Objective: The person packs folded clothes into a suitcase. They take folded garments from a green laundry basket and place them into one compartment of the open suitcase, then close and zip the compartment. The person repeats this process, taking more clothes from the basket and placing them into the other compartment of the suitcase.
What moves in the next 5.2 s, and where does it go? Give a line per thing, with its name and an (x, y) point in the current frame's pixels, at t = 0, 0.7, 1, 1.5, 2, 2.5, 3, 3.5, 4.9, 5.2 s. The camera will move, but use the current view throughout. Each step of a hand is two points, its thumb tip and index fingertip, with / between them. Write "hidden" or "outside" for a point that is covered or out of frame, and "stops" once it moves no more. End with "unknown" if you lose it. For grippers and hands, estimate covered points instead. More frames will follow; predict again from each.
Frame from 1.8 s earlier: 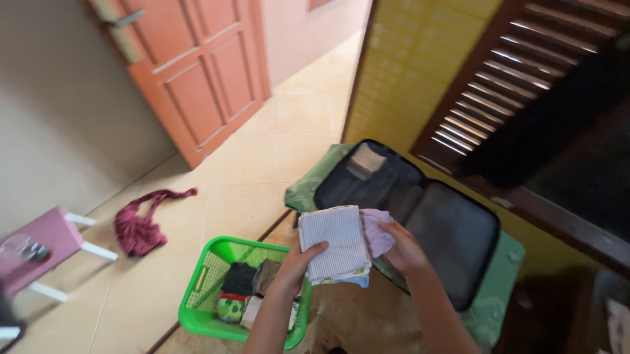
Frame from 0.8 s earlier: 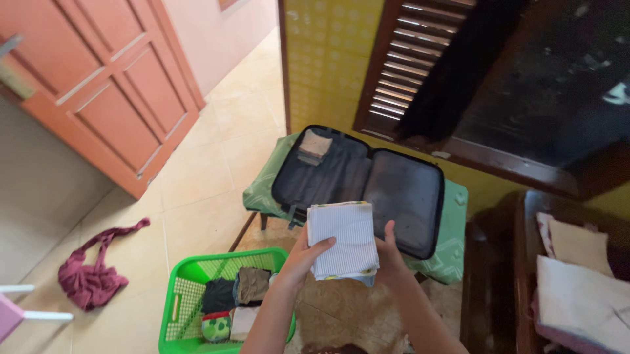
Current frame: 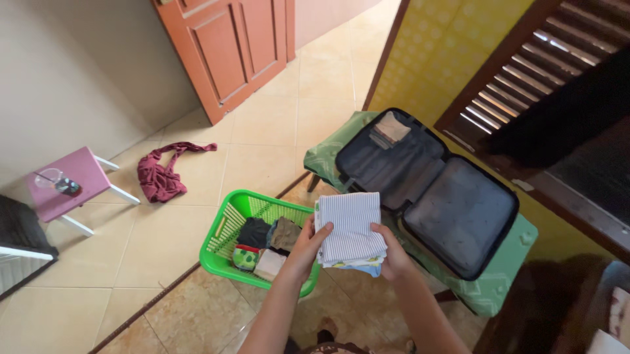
stack of folded clothes with striped top: (350, 231) (277, 231) (270, 231) (271, 233) (297, 224) (348, 212) (397, 213) (430, 204) (469, 143) (474, 134)
left hand: (330, 224)/(326, 211) (253, 223)/(243, 204) (240, 221)/(236, 199) (243, 221)/(243, 198) (272, 212)/(269, 190) (327, 198)/(320, 182) (381, 196)/(372, 180) (416, 189)/(404, 175) (461, 133)/(448, 130) (466, 125)/(456, 121)
right hand: (375, 225)/(358, 221) (301, 220)/(302, 207) (297, 223)/(294, 214) (295, 226)/(297, 211) (322, 221)/(324, 206) (372, 212)/(369, 194) (414, 234)/(421, 198) (456, 206)/(447, 195) (482, 153)/(472, 152) (490, 143)/(473, 144)

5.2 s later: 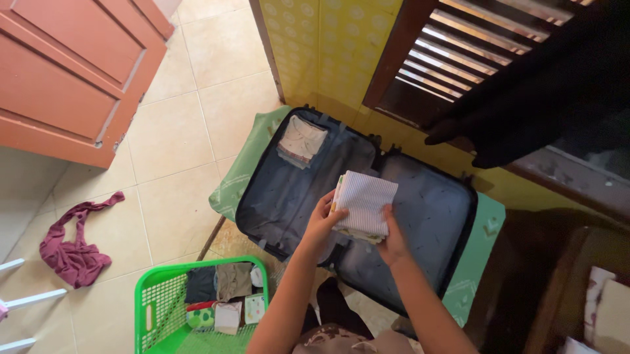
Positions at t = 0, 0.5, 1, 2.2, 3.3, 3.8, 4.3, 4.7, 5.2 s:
stack of folded clothes with striped top: (364, 205) (351, 186) (346, 181) (335, 177) (335, 166) (322, 158) stops
left hand: (346, 212)/(338, 192) (332, 181)/(325, 170) (325, 173)/(317, 169) (322, 176)/(307, 179) (325, 163)/(331, 143) (330, 173)/(328, 149) (319, 177)/(315, 152) (303, 194)/(299, 164) (284, 230)/(262, 196)
right hand: (389, 207)/(373, 203) (371, 181)/(371, 173) (362, 176)/(358, 172) (347, 170)/(346, 168) (328, 168)/(340, 150) (338, 178)/(352, 155) (328, 179)/(335, 151) (322, 195)/(329, 159) (324, 223)/(332, 184)

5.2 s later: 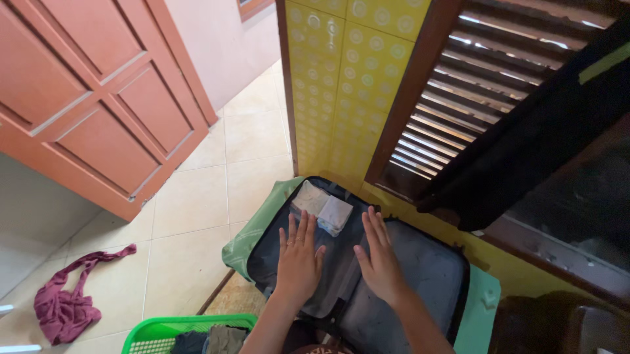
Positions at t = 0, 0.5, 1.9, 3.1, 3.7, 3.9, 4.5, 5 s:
left hand: (322, 246)/(310, 215) (278, 272)/(257, 242) outside outside outside outside outside outside
right hand: (355, 245)/(365, 212) (336, 264)/(342, 229) outside outside outside outside outside outside

